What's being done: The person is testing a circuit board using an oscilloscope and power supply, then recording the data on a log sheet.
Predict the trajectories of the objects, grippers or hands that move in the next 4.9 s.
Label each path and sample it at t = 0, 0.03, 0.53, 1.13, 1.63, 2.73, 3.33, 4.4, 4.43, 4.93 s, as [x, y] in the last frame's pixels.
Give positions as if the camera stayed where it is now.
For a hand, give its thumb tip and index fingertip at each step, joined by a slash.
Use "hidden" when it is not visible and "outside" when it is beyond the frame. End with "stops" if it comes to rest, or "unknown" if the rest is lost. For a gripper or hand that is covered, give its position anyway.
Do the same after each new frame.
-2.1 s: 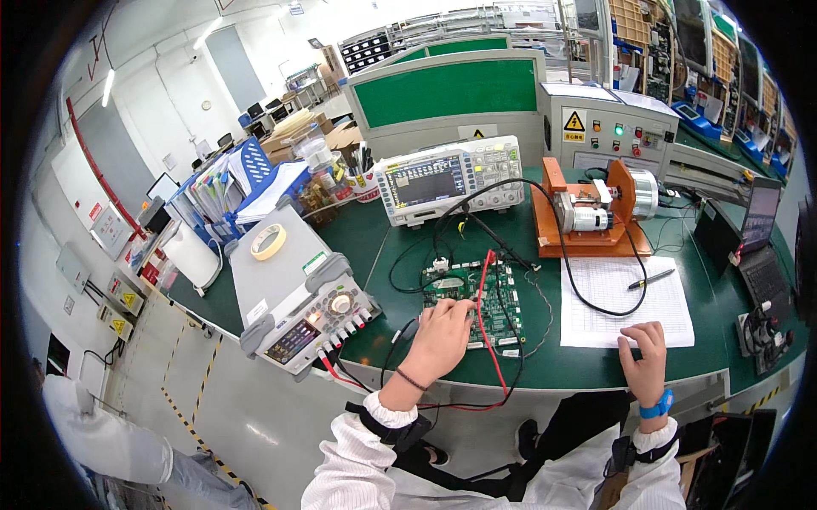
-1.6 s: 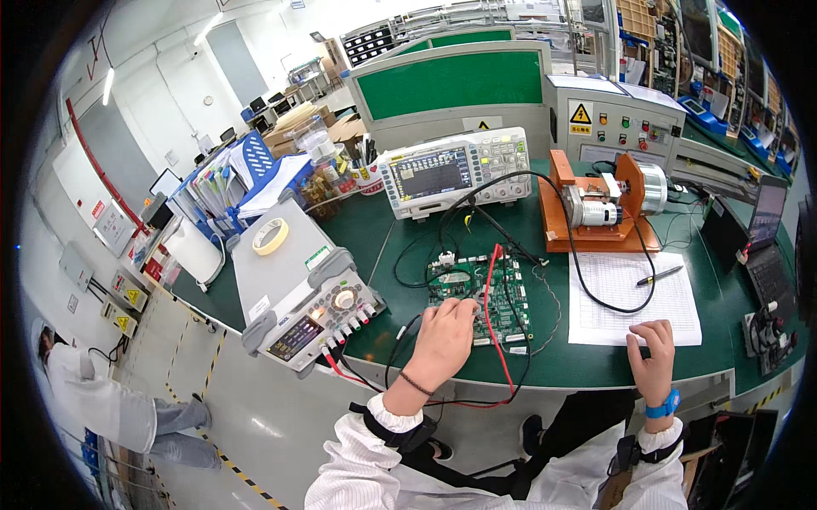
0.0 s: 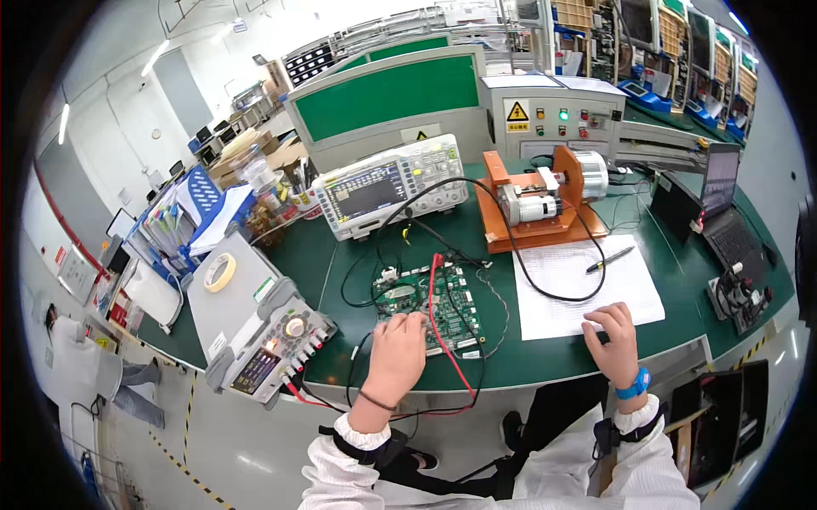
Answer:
black pen with yellow label: [610, 259] [610, 259] [610, 259] [610, 259] [610, 259] hidden [628, 307] [626, 324] stops
white paper log sheet: [586, 287] [586, 287] [586, 287] [586, 287] [586, 287] [601, 318] [597, 319] stops
left hand: [426, 331]/[426, 322] [426, 332]/[426, 322] [377, 341]/[385, 326] [304, 326]/[316, 312] [306, 321]/[318, 315] [579, 402]/[578, 363] [583, 397]/[598, 360] [575, 387]/[597, 360] stops
right hand: [592, 328]/[595, 319] [592, 328]/[595, 319] [599, 323]/[601, 317] [599, 316]/[601, 312] [604, 320]/[606, 315] [681, 242]/[683, 240] [592, 314]/[591, 313] [586, 331]/[589, 327] stops

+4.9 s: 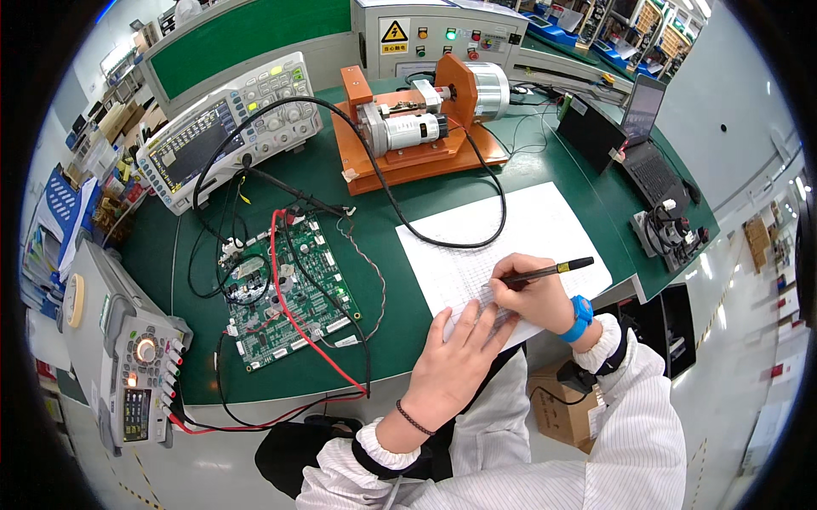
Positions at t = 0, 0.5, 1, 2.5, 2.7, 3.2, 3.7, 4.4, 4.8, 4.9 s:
black pen with yellow label: [543, 272] [550, 266] [550, 266] [560, 261] [560, 261] [560, 264] [567, 259] [577, 268] [576, 260] [574, 248]
white paper log sheet: [500, 265] [502, 263] [504, 263] [508, 261] [507, 260] [506, 263] [500, 252] [495, 239] [497, 247] [496, 252]
left hand: [488, 351]/[511, 317] [488, 353]/[511, 317] [487, 351]/[511, 316] [486, 356]/[513, 318] [485, 355]/[512, 317] [487, 355]/[511, 318] [493, 356]/[510, 321] [508, 351]/[508, 328] [509, 370]/[511, 351] [502, 380]/[509, 356]
right hand: [493, 286]/[495, 280] [502, 278]/[504, 273] [502, 278]/[504, 274] [514, 272]/[516, 268] [514, 273]/[516, 269] [515, 276]/[517, 271] [525, 271]/[527, 263] [538, 298]/[541, 295] [540, 289]/[543, 290] [538, 278]/[541, 278]

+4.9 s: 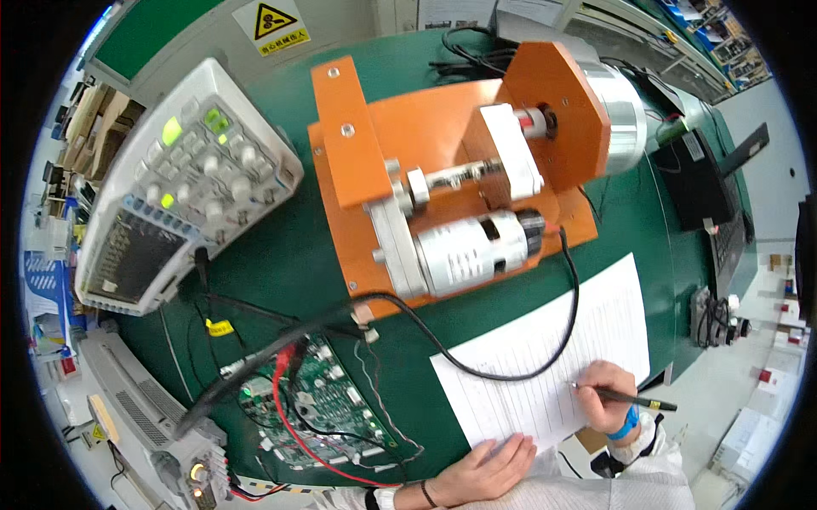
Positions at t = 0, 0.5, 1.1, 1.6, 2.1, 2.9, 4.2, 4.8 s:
black pen with yellow label: [625, 398] [569, 411] [560, 400] [561, 399] [558, 398] [645, 362] [654, 329] [649, 345]
white paper log sheet: [546, 363] [542, 373] [547, 371] [546, 372] [545, 371] [536, 380] stops
left hand: [517, 469]/[529, 450] [511, 453]/[527, 439] [512, 445]/[529, 437] [513, 444]/[529, 437] [513, 444]/[529, 437] [498, 443]/[511, 437] [200, 453]/[201, 442] [298, 463]/[289, 450]
right hand: [580, 389]/[583, 387] [517, 414]/[519, 404] [507, 406]/[509, 398] [507, 403]/[509, 395] [504, 402]/[508, 393] [618, 352]/[614, 343] [632, 311]/[625, 310] [630, 326]/[623, 326]

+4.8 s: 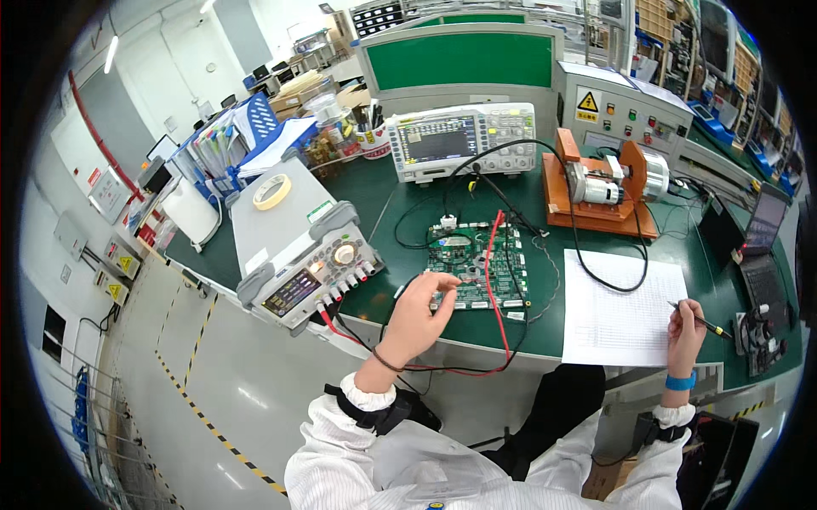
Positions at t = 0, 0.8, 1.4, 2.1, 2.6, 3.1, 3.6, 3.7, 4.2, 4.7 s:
left hand: [450, 292]/[452, 280] [484, 276]/[480, 256] [496, 281]/[486, 264] stops

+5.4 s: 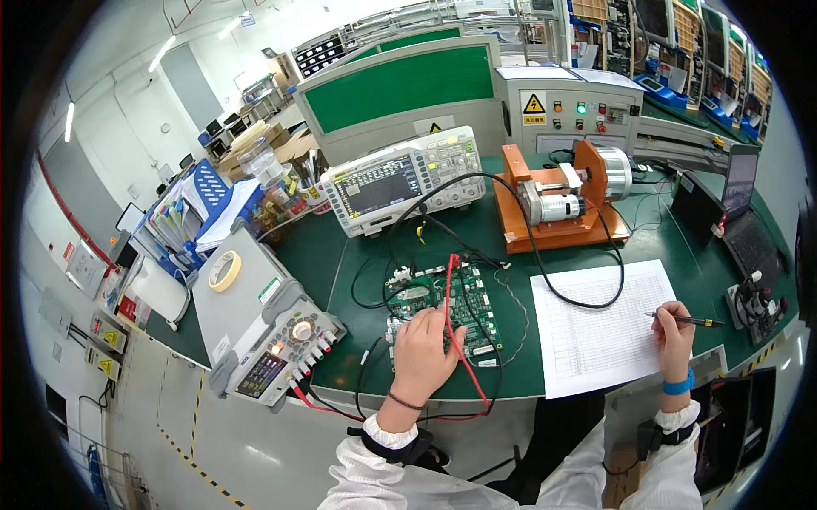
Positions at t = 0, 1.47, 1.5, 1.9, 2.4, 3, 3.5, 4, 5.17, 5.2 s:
black pen with yellow label: [684, 319] [691, 317] [692, 317] [692, 316] [684, 316] [687, 325] [700, 348] [700, 346] [662, 287] [662, 287]
right hand: [663, 310]/[662, 315] [668, 307]/[666, 313] [668, 307]/[665, 312] [672, 305]/[668, 309] [664, 306]/[663, 311] [667, 314]/[666, 318] [684, 332]/[683, 335] [686, 330]/[684, 335] [529, 462]/[539, 454] [514, 465]/[525, 462]

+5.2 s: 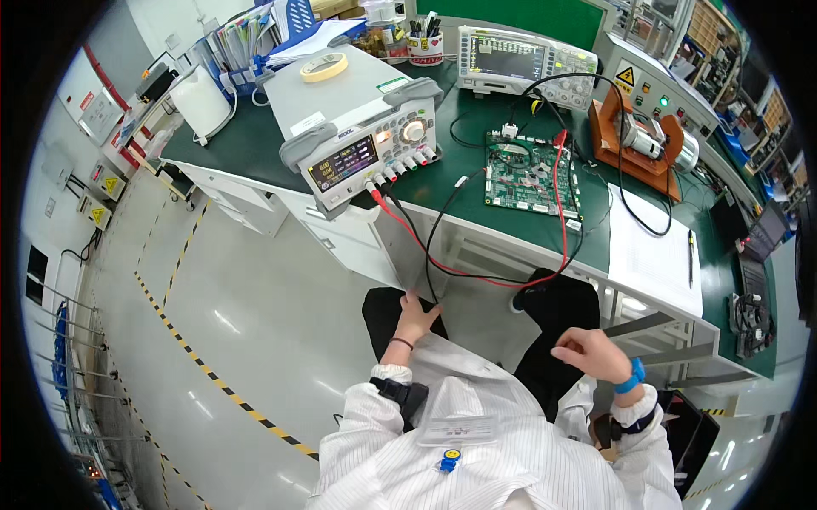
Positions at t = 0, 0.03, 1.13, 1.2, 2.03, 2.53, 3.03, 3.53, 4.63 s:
long black test lead: hidden hidden [590, 327] [585, 305] [575, 290] [570, 288] [571, 294] [588, 307] [583, 324]
left hand: [441, 309]/[430, 302] [443, 307]/[432, 298] [485, 377]/[496, 374] [502, 376]/[509, 370] [608, 154]/[598, 133] [612, 156]/[602, 132] [612, 163]/[609, 139] [623, 181]/[616, 148] [409, 143]/[423, 143]
right hand: [563, 348]/[569, 346] [547, 348]/[552, 352] [721, 188]/[711, 188] [707, 175]/[700, 173] [654, 160]/[653, 164] [648, 158]/[648, 164] [651, 161]/[649, 162] [665, 171]/[668, 164] [691, 277]/[693, 271]

